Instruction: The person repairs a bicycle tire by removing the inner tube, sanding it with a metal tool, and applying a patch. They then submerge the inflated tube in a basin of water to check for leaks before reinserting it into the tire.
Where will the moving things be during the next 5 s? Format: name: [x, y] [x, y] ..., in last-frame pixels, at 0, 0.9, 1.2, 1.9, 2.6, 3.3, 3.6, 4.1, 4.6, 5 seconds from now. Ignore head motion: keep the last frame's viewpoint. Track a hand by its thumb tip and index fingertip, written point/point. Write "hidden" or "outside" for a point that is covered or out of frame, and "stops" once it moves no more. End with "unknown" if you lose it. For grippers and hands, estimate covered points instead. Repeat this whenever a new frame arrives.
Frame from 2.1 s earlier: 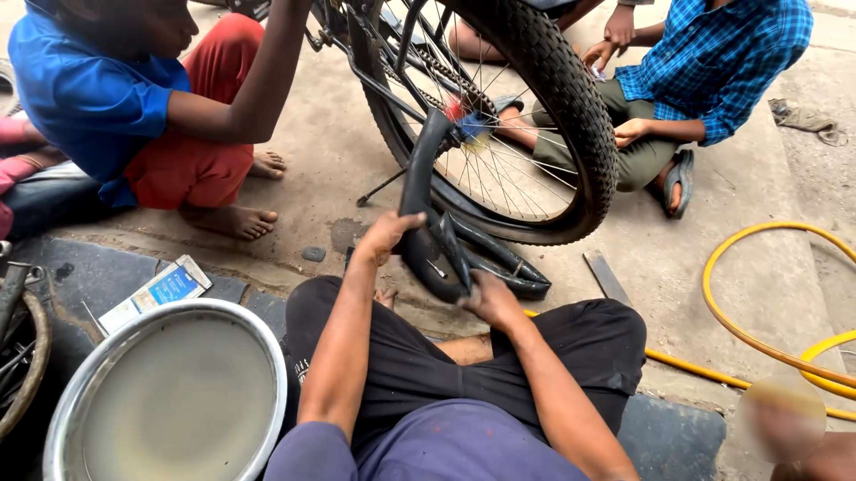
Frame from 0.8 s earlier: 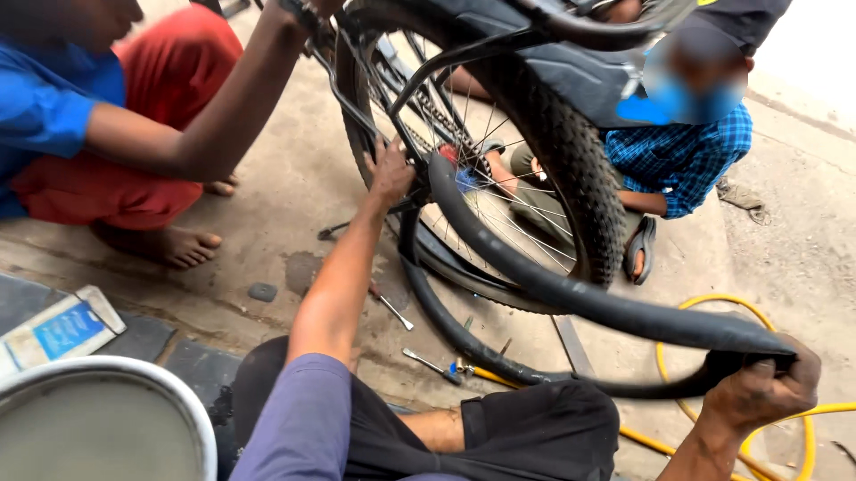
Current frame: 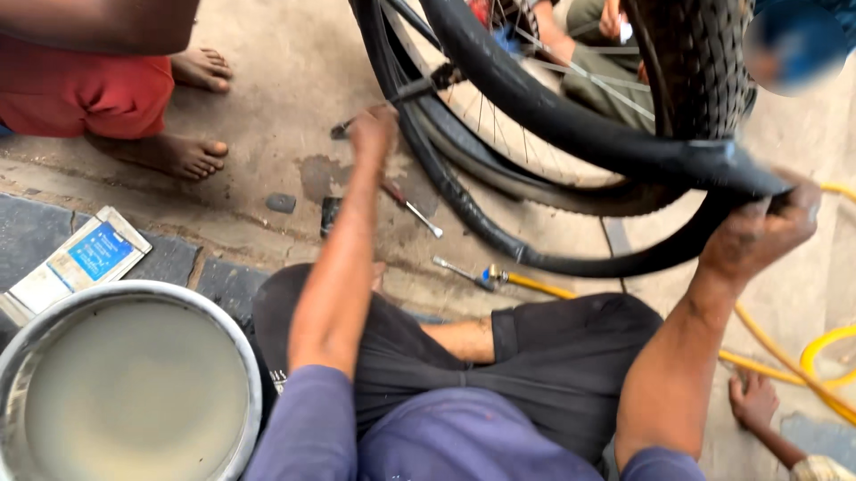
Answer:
black rubber inner tube: [575, 134] [525, 170] [483, 191] [454, 186] [505, 147] [528, 176] [532, 156] [567, 143] [558, 132] [580, 145]
yellow air hose: [749, 365] [749, 365] [749, 365] [749, 365] [705, 370] [581, 332] [599, 338] [556, 335] [537, 314] [547, 341]
left hand: [388, 114]/[382, 113] [439, 184]/[436, 190] [407, 151]/[424, 142] [407, 158]/[418, 155] [461, 180]/[464, 168] [423, 164]/[442, 132] [468, 171]/[460, 141] [511, 209]/[502, 178] [512, 207]/[505, 185] [507, 210]/[498, 189]
right hand: [762, 187]/[763, 181] [632, 242]/[659, 223] [601, 245]/[650, 224] [457, 315]/[455, 290] [493, 288]/[500, 262] [510, 255]/[517, 247] [505, 240]/[516, 247] [543, 179]/[535, 192] [523, 177]/[517, 191] [518, 184]/[516, 204]

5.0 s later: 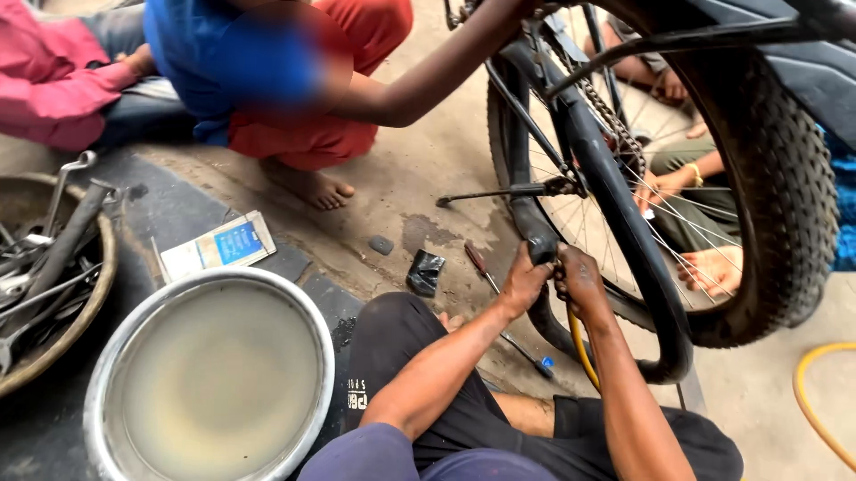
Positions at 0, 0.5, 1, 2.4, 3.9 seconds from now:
black rubber inner tube: [622, 220] [629, 221] [628, 225] [621, 219] [641, 222]
yellow air hose: [583, 354] [581, 347] [581, 350] [834, 452] [834, 452]
left hand: [552, 264]/[545, 246] [547, 259]/[541, 242] [548, 259]/[542, 245] [488, 247]/[455, 246] [528, 318]/[518, 301]
right hand: [564, 245]/[560, 262] [560, 241]/[555, 256] [559, 242]/[550, 257] [579, 221]/[631, 185] [677, 314]/[711, 307]

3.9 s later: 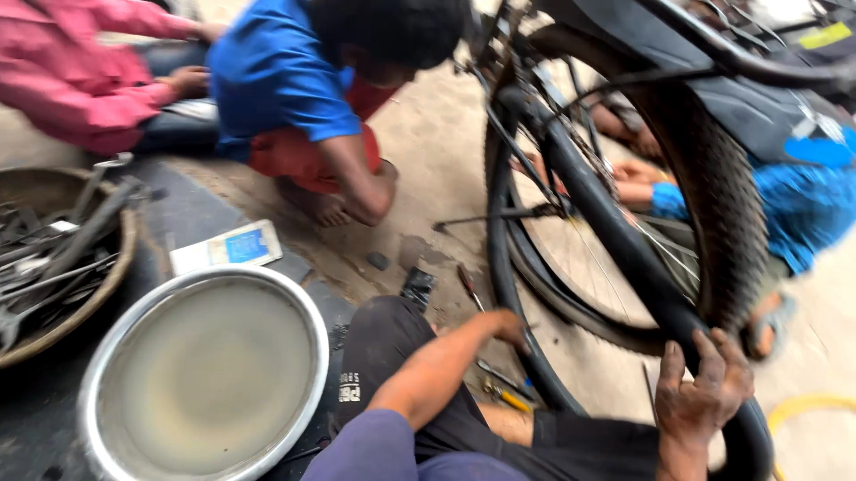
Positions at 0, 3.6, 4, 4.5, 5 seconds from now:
black rubber inner tube: [635, 261] [696, 249] [678, 270] [719, 283] [719, 283]
left hand: [524, 352]/[515, 335] [497, 197]/[494, 173] [486, 234]/[487, 213] [451, 259]/[449, 237] [472, 247]/[465, 222]
right hand: [668, 346]/[699, 341] [798, 399]/[843, 404] [733, 415]/[780, 413] outside unknown

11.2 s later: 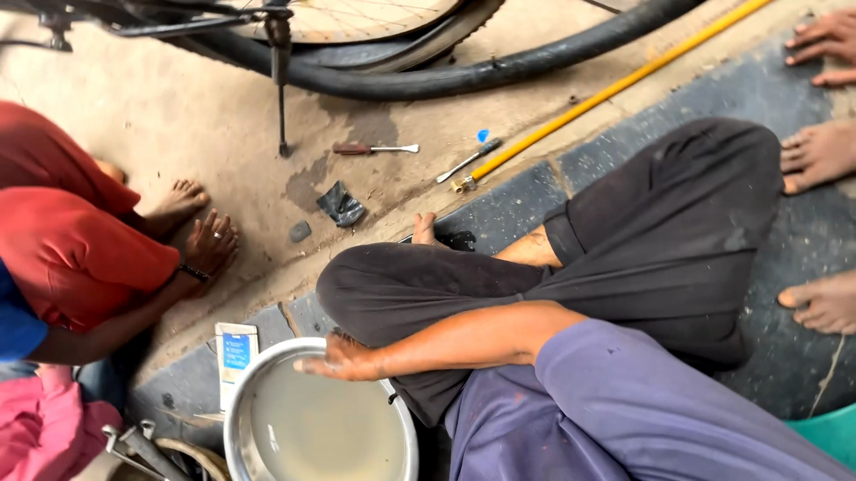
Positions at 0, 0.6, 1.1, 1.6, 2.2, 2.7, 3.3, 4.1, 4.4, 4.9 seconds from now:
black rubber inner tube: [468, 76] [468, 76] [468, 76] [468, 76] [468, 76] [468, 76] [468, 76] [468, 76] outside outside
round metal water basin: [321, 428] [268, 442] [313, 368] [510, 225] [516, 164] [484, 124] [504, 114] [474, 116] [465, 128] [452, 121]
right hand: [300, 366]/[330, 355] [290, 382]/[302, 357] [456, 293]/[442, 245] [671, 123]/[651, 121] [666, 109]/[686, 93] [648, 82]/[657, 84] [634, 104]/[637, 116] [638, 58]/[704, 13] outside outside

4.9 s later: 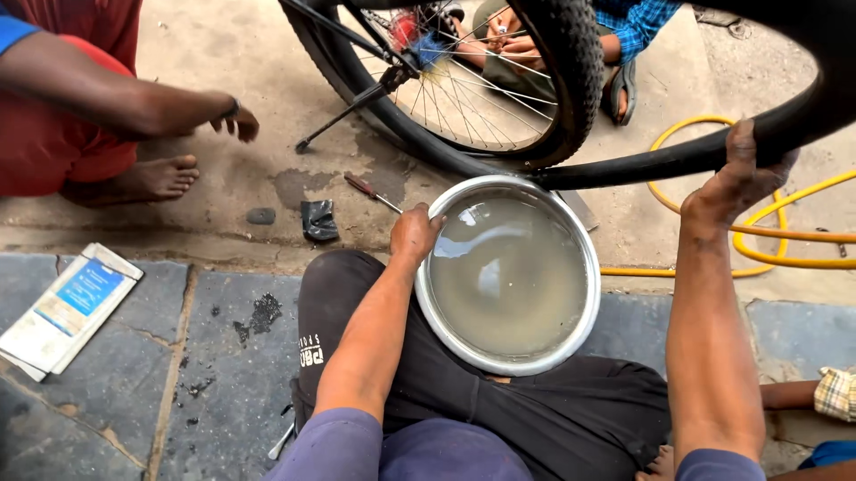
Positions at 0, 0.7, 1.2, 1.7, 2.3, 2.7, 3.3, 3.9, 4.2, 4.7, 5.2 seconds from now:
black rubber inner tube: [709, 151] [682, 66] [637, 76] stops
round metal water basin: [508, 275] [508, 280] [504, 281] [512, 290] [497, 276] [508, 282] [510, 290] [509, 281] [508, 282] [507, 264] [502, 248]
left hand: [443, 218]/[427, 216] [446, 225]/[431, 223] [442, 225]/[425, 224] [449, 231]/[434, 231] [439, 214]/[421, 218] [451, 214]/[432, 222] [456, 215]/[436, 224] [453, 216]/[434, 224] [441, 222]/[431, 220] [446, 203]/[434, 205] [444, 191]/[436, 189]
right hand: [742, 130]/[769, 125] [796, 333]/[771, 300] [606, 280]/[595, 281] [577, 292]/[580, 293] [589, 278]/[595, 279] [586, 285]/[589, 283] [588, 287]/[592, 290] [588, 283]/[591, 284] [588, 282]/[588, 285] [587, 271]/[585, 273] [577, 254]/[579, 259]

